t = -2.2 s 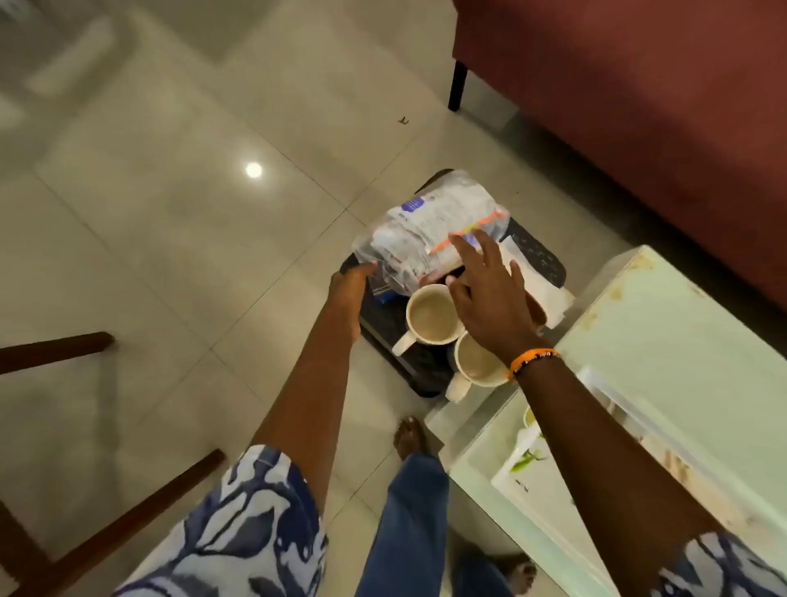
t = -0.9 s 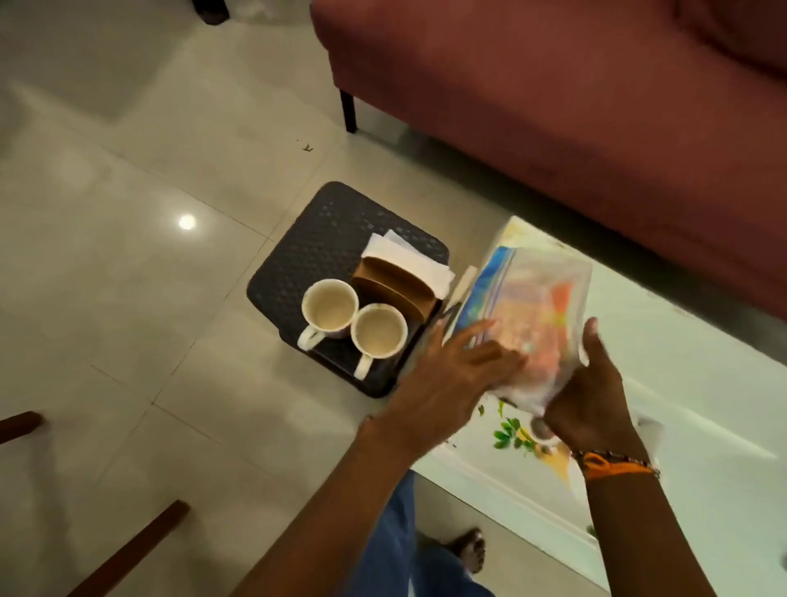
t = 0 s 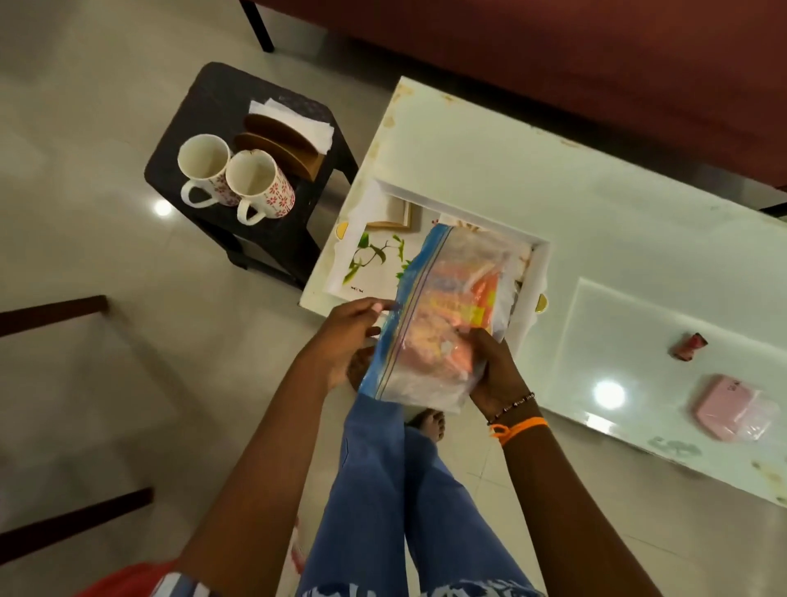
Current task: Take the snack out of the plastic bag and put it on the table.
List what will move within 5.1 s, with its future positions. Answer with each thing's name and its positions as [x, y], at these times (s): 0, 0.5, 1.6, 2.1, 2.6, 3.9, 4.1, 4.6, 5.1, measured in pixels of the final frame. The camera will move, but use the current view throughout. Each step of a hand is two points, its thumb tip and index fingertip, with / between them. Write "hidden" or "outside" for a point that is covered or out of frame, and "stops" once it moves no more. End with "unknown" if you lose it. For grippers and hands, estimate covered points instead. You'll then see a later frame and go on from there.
clear zip bag with blue seal: [440, 315] [409, 281] [412, 319] [401, 308] [468, 289] [489, 313] [488, 311] [480, 317] [476, 326]
orange Kurkure snack packet: hidden hidden hidden [377, 277] [416, 287] [632, 340] [580, 328] [531, 336] [525, 335]
left hand: [383, 307]/[403, 305] [400, 280]/[410, 284] [359, 291]/[345, 322] [342, 271]/[331, 293] [413, 254]/[403, 269] [463, 285]/[461, 293] [463, 283]/[461, 287] [446, 293]/[447, 306] [408, 288]/[411, 291]
right hand: [457, 332]/[454, 309] [426, 304]/[444, 282] unknown

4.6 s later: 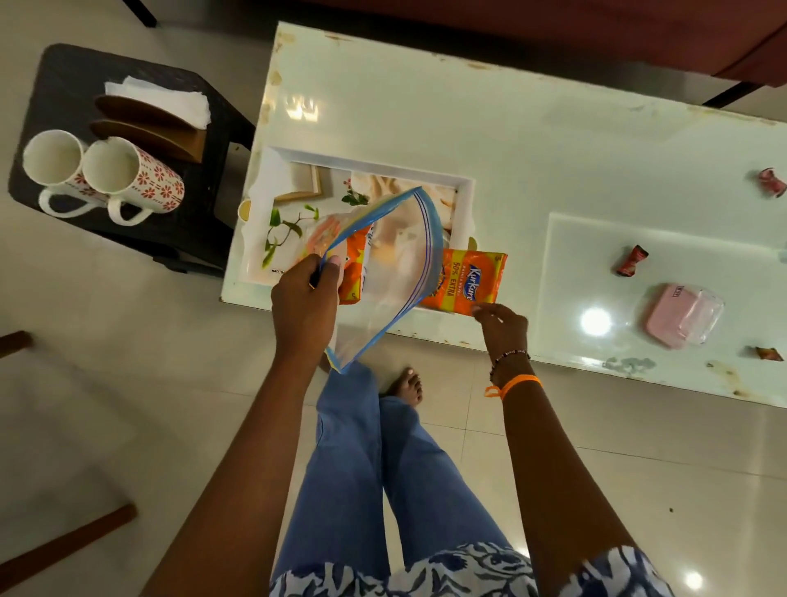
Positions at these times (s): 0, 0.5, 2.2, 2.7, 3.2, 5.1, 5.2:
clear zip bag with blue seal: [375, 273] [361, 285] [329, 262] [269, 261] [165, 225] [173, 300] [218, 273]
orange Kurkure snack packet: hidden [333, 264] [467, 219] stops
orange Kurkure snack packet: hidden hidden hidden hidden [217, 221] [403, 186] [403, 186]
orange Kurkure snack packet: hidden hidden hidden hidden hidden [263, 291] [291, 307]
left hand: [331, 255]/[338, 269] [271, 258]/[283, 260] [274, 236]/[276, 264] [199, 230]/[204, 250] [213, 195]/[215, 215] [226, 305]/[194, 327] [228, 295]/[197, 317]
right hand: [473, 309]/[474, 306] [302, 271]/[309, 252] [411, 243]/[393, 232] unknown

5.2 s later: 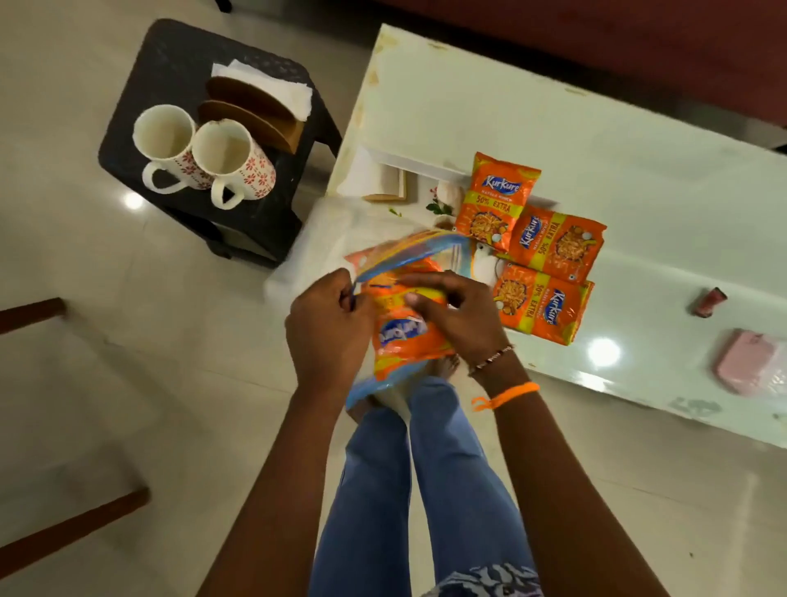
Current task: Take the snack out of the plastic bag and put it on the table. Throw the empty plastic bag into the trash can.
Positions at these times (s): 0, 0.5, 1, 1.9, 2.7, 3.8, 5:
clear zip bag with blue seal: [357, 273] [358, 271] [370, 289] [437, 289] [509, 379] outside outside
orange Kurkure snack packet: [403, 314] [495, 315] [471, 294] stops
left hand: [357, 296]/[338, 317] [283, 287]/[277, 295] [327, 289]/[322, 300] [354, 290]/[361, 297] [484, 355]/[487, 341] outside outside
right hand: [407, 293]/[403, 271] [511, 304]/[502, 291] [502, 330]/[494, 299] [485, 284]/[466, 289] [596, 417]/[622, 408] outside outside

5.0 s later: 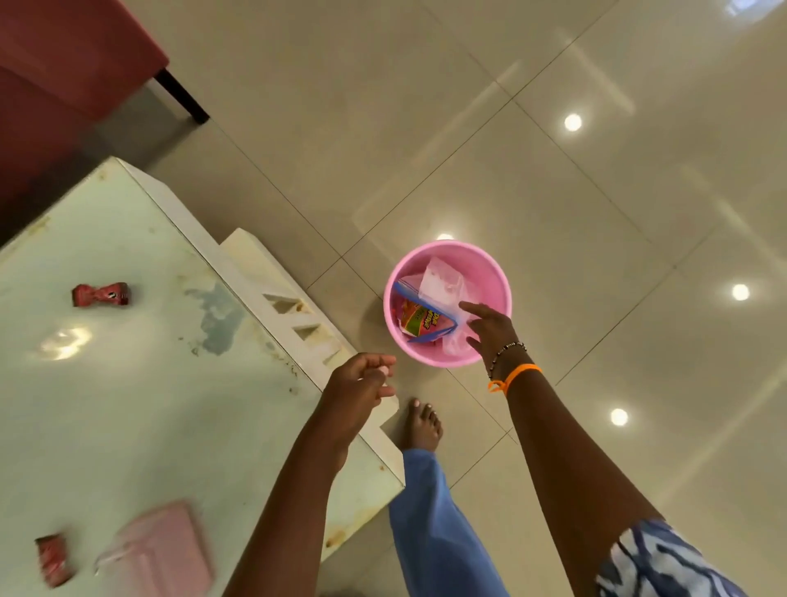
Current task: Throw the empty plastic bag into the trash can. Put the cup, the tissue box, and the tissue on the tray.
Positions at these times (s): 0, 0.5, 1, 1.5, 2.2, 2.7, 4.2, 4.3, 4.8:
left hand: [381, 369]/[397, 360] [224, 541]/[239, 522] outside outside outside outside outside outside outside
right hand: [472, 329]/[461, 307] [281, 501]/[241, 510] outside unknown

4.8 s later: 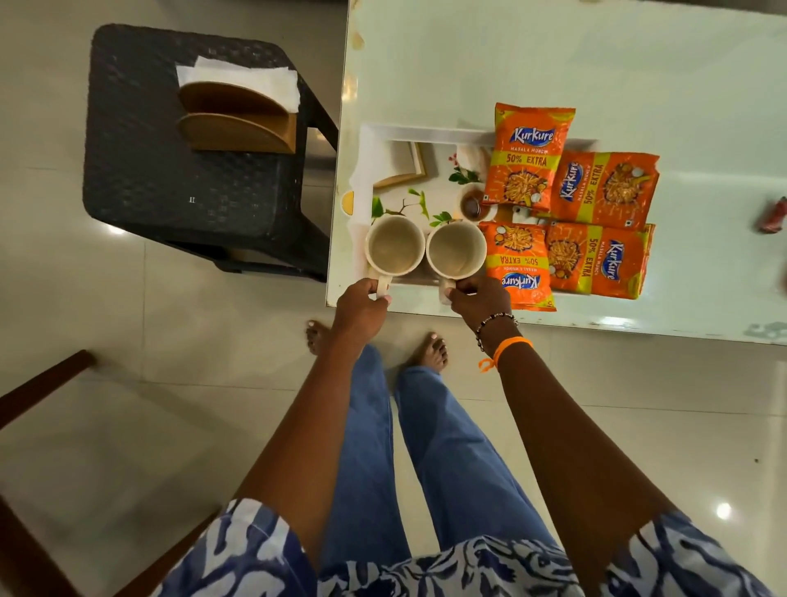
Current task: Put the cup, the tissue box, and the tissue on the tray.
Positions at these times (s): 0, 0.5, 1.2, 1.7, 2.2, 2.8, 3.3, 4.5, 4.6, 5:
brown wooden tissue holder: [237, 117] [237, 117] [218, 127] [321, 169] [417, 200] [392, 193] [411, 185] [427, 205] stops
white folded tissues: [240, 81] [240, 81] [240, 81] [240, 81] [240, 81] [240, 81] [240, 86] [429, 206] stops
left hand: [387, 295]/[385, 287] [312, 249]/[320, 237] [173, 155]/[171, 146] [273, 188]/[284, 175] [382, 218]/[383, 202] [335, 201]/[345, 192] [220, 138]/[235, 138] [373, 206]/[381, 185] [366, 199]/[377, 175] [485, 143]/[492, 123]
right hand: [448, 289]/[451, 296] [346, 224]/[345, 227] [225, 132]/[225, 91] [342, 172]/[338, 136] [443, 209]/[440, 181] [382, 180]/[388, 160] [269, 99]/[305, 95] [472, 212]/[474, 195] [480, 211]/[480, 195] [548, 190]/[558, 171]

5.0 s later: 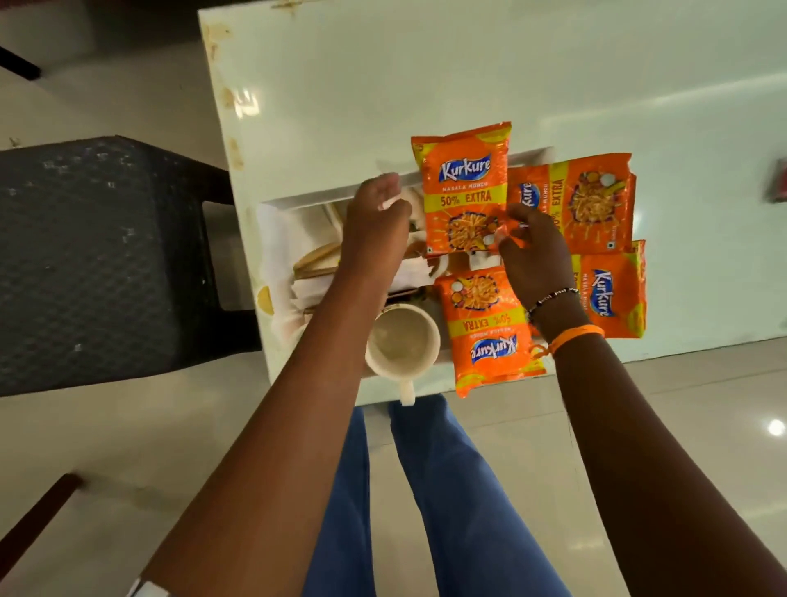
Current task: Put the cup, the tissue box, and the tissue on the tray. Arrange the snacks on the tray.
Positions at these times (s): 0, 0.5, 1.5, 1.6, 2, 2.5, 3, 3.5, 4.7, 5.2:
orange Kurkure snack packet: [603, 291] [603, 291] [577, 291] [576, 290] [586, 287] stops
orange Kurkure snack packet: [575, 203] [564, 205] [592, 184] stops
orange Kurkure snack packet: [465, 191] [453, 177] [489, 181] stops
left hand: [401, 205]/[406, 176] [444, 213]/[412, 180] [520, 299]/[489, 242] [517, 337]/[490, 279] [500, 358]/[476, 296] [490, 374]/[494, 317] [484, 390]/[482, 336] [330, 434]/[339, 436] [416, 278]/[404, 253] [457, 219]/[452, 194]
right hand: [501, 234]/[508, 204] [538, 215]/[551, 175] [631, 280]/[652, 266] [628, 285]/[641, 274] [652, 295]/[682, 268] [519, 369]/[529, 331] [528, 360]/[538, 334] [564, 355]/[577, 336] unknown

